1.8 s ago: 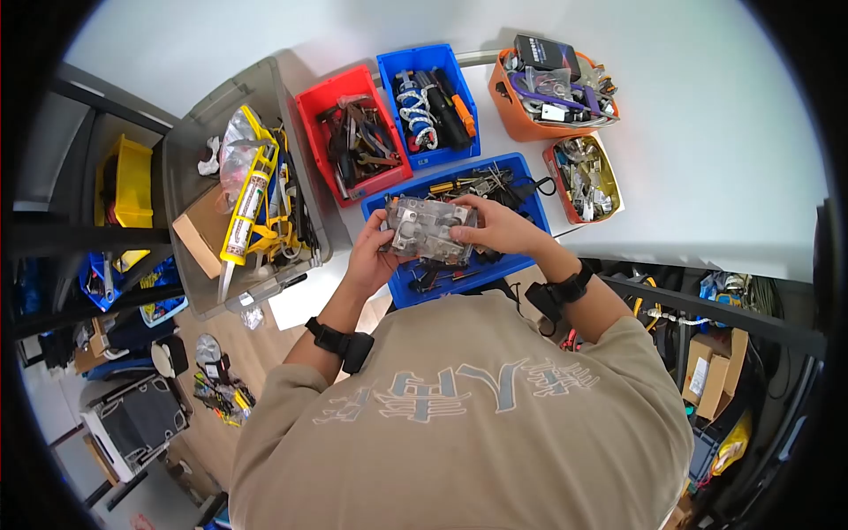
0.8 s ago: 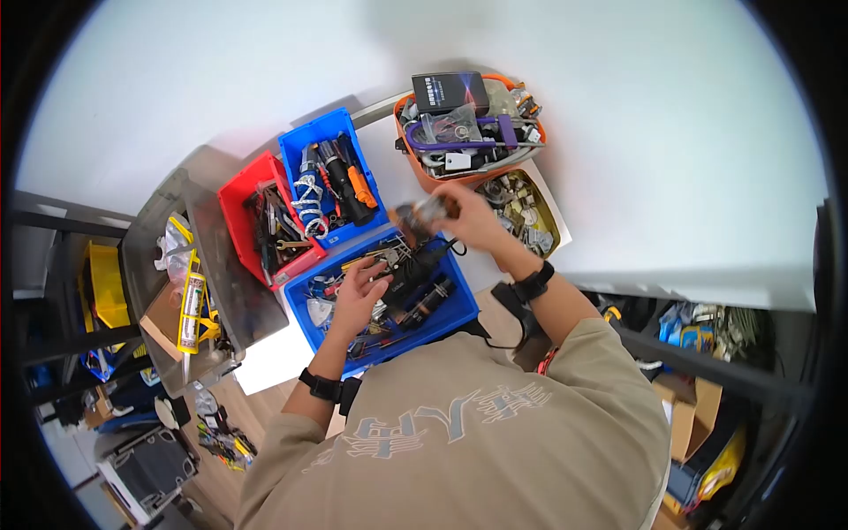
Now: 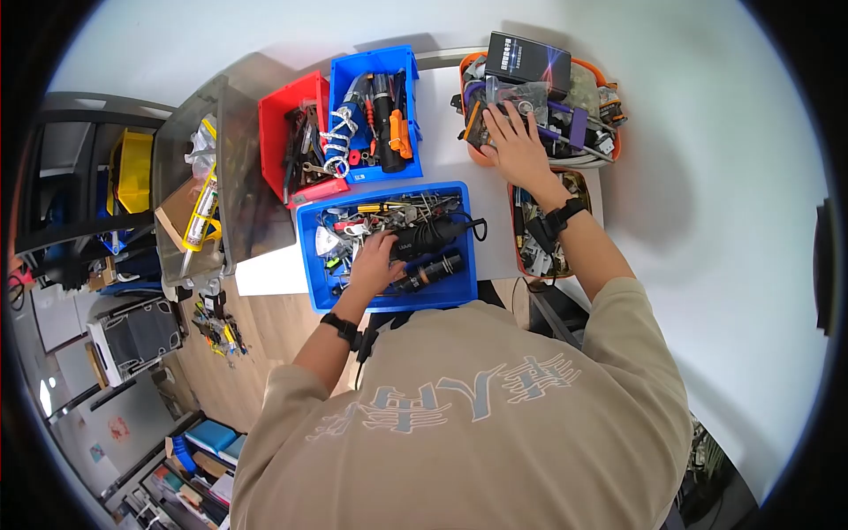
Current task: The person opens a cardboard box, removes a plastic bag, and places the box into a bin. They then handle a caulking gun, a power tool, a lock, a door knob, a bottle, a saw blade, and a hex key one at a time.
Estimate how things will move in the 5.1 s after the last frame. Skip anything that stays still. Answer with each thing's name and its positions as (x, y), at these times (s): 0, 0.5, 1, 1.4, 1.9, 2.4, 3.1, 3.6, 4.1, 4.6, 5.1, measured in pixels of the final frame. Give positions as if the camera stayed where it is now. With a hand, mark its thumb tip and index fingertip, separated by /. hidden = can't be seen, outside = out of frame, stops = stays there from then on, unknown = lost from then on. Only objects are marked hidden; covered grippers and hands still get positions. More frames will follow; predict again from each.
black angle grinder with wrapped cord: (420, 240) (407, 244) (410, 245) (408, 248) (372, 257) (337, 250) (358, 120) (373, 110) (375, 118) stops
white padlock: hidden hidden hidden hidden hidden hidden (350, 234) (350, 234) (350, 234) (352, 235) (296, 256)
left hand: (400, 262)/(394, 237) (373, 269)/(362, 240) (366, 270)/(363, 247) (362, 281)/(353, 237) (323, 288)/(320, 234) (292, 295)/(302, 286) (264, 282)/(269, 277) (282, 290)/(286, 284) (294, 286)/(296, 276) (289, 292)/(292, 282) (287, 290)/(291, 270)
right hand: (485, 148)/(487, 113) (452, 242)/(430, 213) (451, 241)/(431, 221) (458, 269)/(449, 227) (406, 305)/(418, 262) (358, 317)/(365, 280) (348, 140)/(368, 154) (362, 128)/(412, 114) (343, 233)/(342, 221) (360, 242)/(362, 234) (296, 266)/(296, 259)

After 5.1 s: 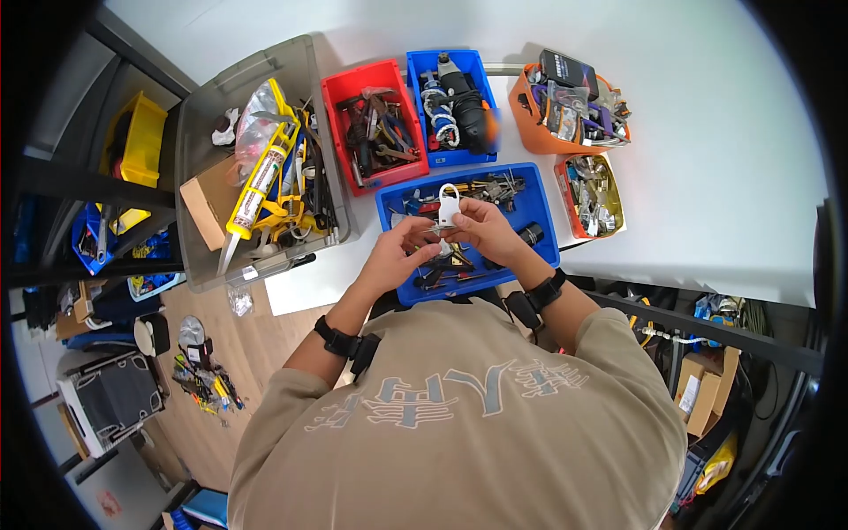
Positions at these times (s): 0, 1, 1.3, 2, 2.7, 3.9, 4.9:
white padlock: (449, 207) (602, 197) (587, 177) (574, 169) stops
small silver hex key: hidden hidden hidden (534, 241) (585, 181) (351, 122) hidden
left hand: (437, 249)/(434, 227) (463, 250)/(460, 248) (496, 249)/(491, 247) (536, 243)/(531, 241) (586, 211)/(585, 213) (367, 131)/(359, 137) (459, 196)/(457, 187)
right hand: (456, 215)/(446, 212) (596, 197)/(598, 196) (588, 175)/(591, 175) (579, 175)/(578, 174) (592, 197)/(583, 196) (531, 246)/(529, 239) (553, 225)/(549, 215)

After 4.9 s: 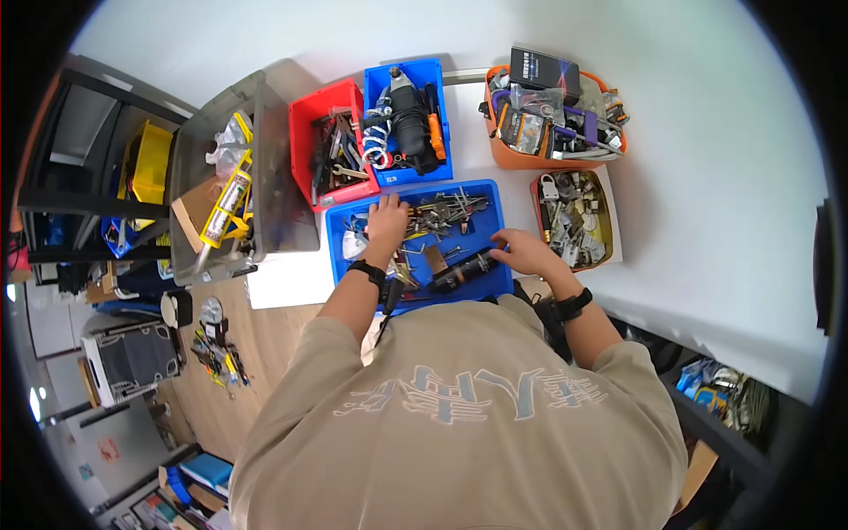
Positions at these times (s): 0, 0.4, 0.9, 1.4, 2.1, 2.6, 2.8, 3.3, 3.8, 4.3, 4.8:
green hacksaw blade: hidden (389, 222) (377, 186) (331, 190) (261, 174) (261, 174) (261, 174) (261, 174) (261, 174) (261, 174) hidden
silver knob-shaped door stop: hidden hidden hidden hidden hidden hidden hidden hidden hidden (338, 229) (367, 231)
small teal padlock: hidden hidden hidden hidden hidden hidden hidden hidden hidden (347, 219) (381, 221)
left hand: (404, 217)/(404, 207) (376, 222)/(374, 220) (361, 233)/(365, 227) (318, 225)/(318, 216) (227, 229)/(223, 223) (227, 231)/(225, 228) (228, 231)/(227, 232) (232, 229)/(230, 231) (231, 230)/(230, 233) (225, 232)/(223, 230) (345, 246)/(349, 221)

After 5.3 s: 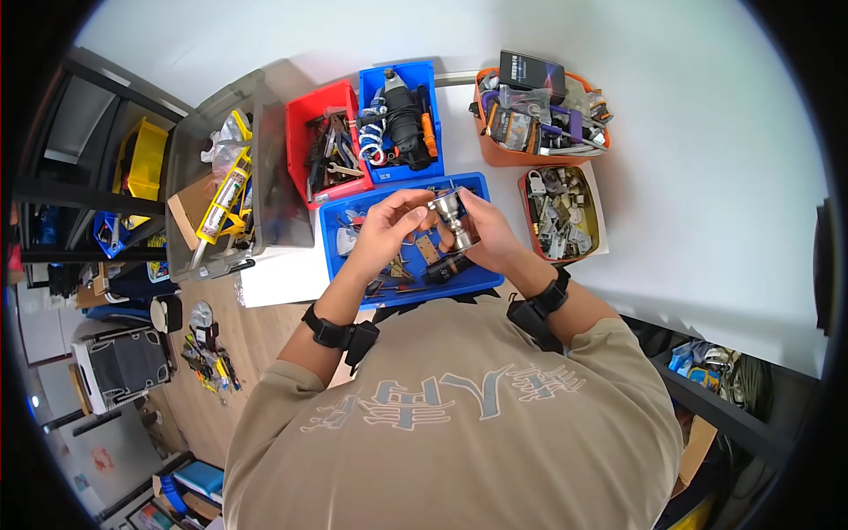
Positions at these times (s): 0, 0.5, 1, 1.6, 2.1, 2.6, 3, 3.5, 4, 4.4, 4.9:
silver knob-shaped door stop: (452, 223) (470, 216) (493, 214) (511, 213) (566, 192) (577, 186) (567, 188) (566, 182) (563, 180) stops
small teal padlock: (441, 204) (488, 202) (545, 192) (542, 196) stops
left hand: (426, 211)/(433, 200) (440, 200)/(442, 189) (458, 212)/(464, 197) (477, 207)/(483, 193) (486, 199)/(481, 191) (464, 214)/(460, 211) (452, 225)/(446, 219) (450, 235)/(443, 227) (450, 242)/(444, 234) (449, 250)/(443, 239) (449, 283)/(444, 255)
right hand: (461, 190)/(437, 201) (488, 188)/(474, 199) (546, 200)/(549, 186) (533, 199)/(540, 188) (561, 211)/(565, 200) (571, 206)/(573, 196) (559, 204)/(563, 194) (564, 189)/(569, 195) (558, 190)/(562, 190) (557, 181)/(561, 180) (532, 220)/(533, 205)

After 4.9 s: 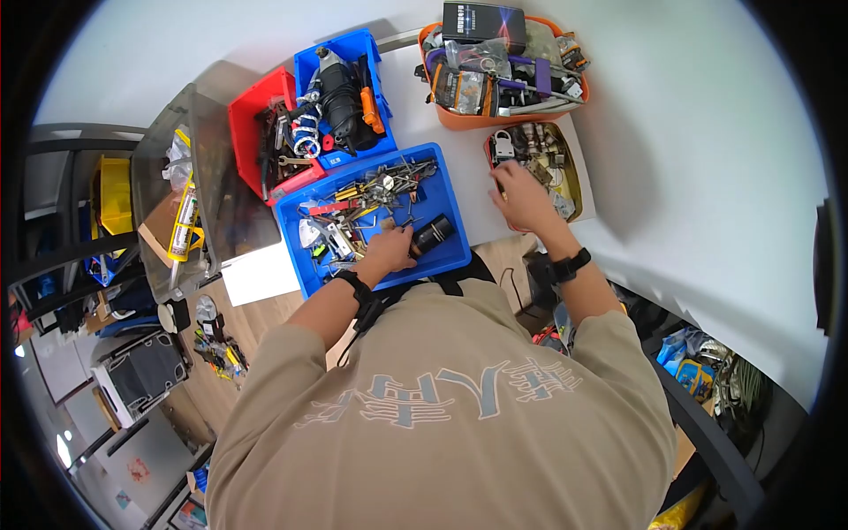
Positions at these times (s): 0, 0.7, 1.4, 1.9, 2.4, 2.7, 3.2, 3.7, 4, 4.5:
black bottle with brown band: (424, 240) (362, 204) (286, 199) (186, 292) (123, 265) (125, 262) (137, 249) (156, 262) hidden hidden
small brown cardboard box: (158, 228) (158, 228) (158, 228) (158, 228) (158, 228) (157, 235) (160, 206) stops
left hand: (413, 266)/(406, 235) (346, 203)/(328, 167) (298, 247)/(284, 202) (188, 313)/(174, 280) (174, 271)/(173, 276) (172, 273)/(170, 270) (160, 251)/(156, 237) (144, 273)/(134, 258) (159, 265)/(157, 257) (172, 260)/(169, 247)
right hand: (493, 194)/(494, 176) (400, 251)/(388, 216) (309, 256)/(311, 207) (187, 310)/(166, 274) (123, 268)/(119, 242) (122, 261)/(121, 234) (137, 251)/(137, 225) (163, 261)/(153, 248) (160, 241)/(160, 229) (322, 220)/(319, 209)

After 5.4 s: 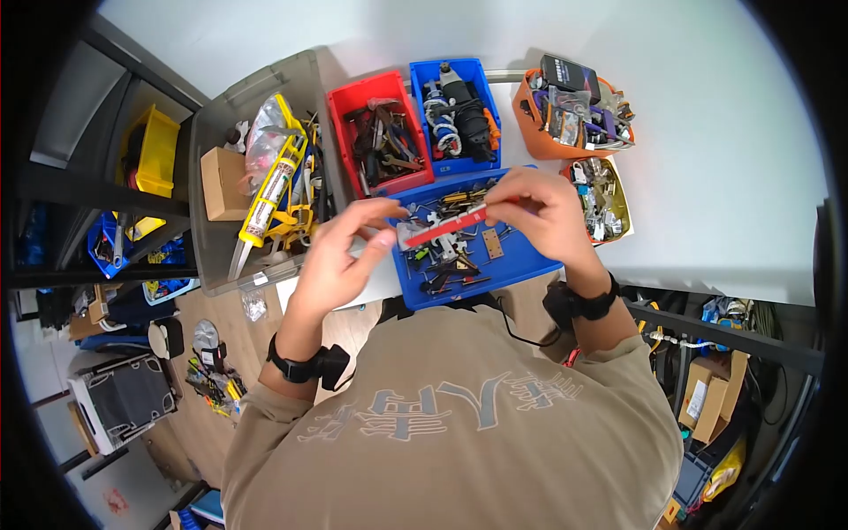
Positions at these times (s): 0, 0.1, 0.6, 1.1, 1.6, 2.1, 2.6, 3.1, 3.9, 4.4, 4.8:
grey metal weight strip with red backing: (444, 228) (514, 223) (568, 217) (608, 115) (557, 91) (584, 108) (621, 131) (606, 127) stops
short grey metal weight strip: hidden hidden hidden (442, 241) (442, 241) (442, 241) (442, 241) (442, 241) (440, 241) (440, 242) (484, 225)
left hand: (389, 232)/(390, 210) (457, 246)/(462, 225) (527, 221)/(526, 207) (454, 252)/(443, 243) (454, 264)/(441, 248) (460, 264)/(445, 251) (459, 260)/(443, 250) (457, 272)/(444, 259) (452, 259)/(437, 252) (450, 249)/(437, 248) (482, 231)/(484, 225)
right hand: (492, 213)/(491, 206) (542, 229)/(546, 224) (571, 220)/(566, 214) (598, 109)/(594, 108) (553, 105)/(552, 102) (589, 119)/(587, 109) (601, 141)/(599, 133) (599, 133)/(599, 129) (606, 144)/(607, 148) (599, 144)/(598, 136) (563, 197)/(556, 171)

